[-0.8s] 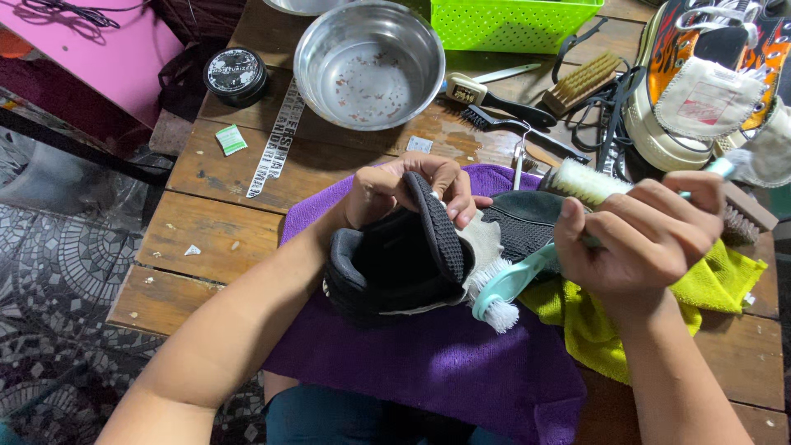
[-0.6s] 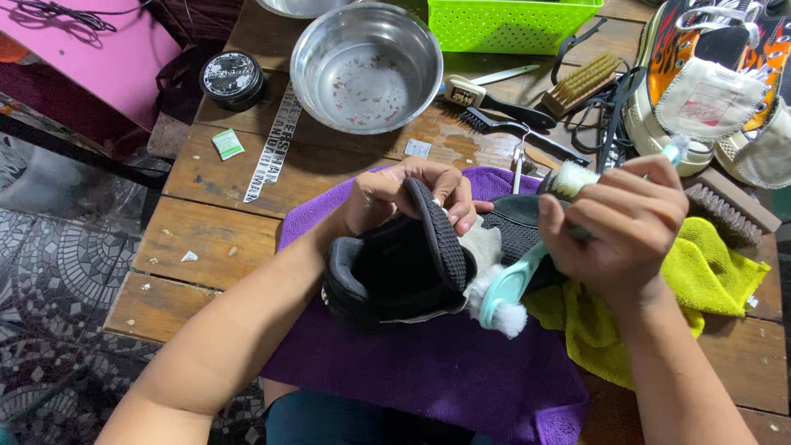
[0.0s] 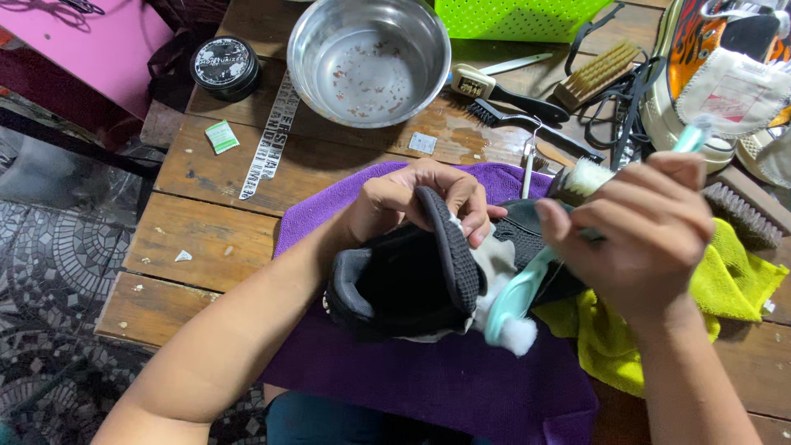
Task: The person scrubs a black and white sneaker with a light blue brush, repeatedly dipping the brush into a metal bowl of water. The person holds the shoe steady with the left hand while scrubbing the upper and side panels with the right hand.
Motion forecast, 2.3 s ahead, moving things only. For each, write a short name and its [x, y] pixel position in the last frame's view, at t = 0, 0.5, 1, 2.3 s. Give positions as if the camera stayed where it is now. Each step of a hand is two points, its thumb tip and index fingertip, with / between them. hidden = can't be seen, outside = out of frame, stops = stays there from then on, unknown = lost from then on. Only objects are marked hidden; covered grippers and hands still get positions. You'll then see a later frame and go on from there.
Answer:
light blue scrub brush: [541, 262] [543, 265] [562, 253] [567, 254]
right hand: [537, 195]/[588, 247] [535, 203]/[583, 242] [595, 173]/[626, 233] [590, 179]/[626, 234]

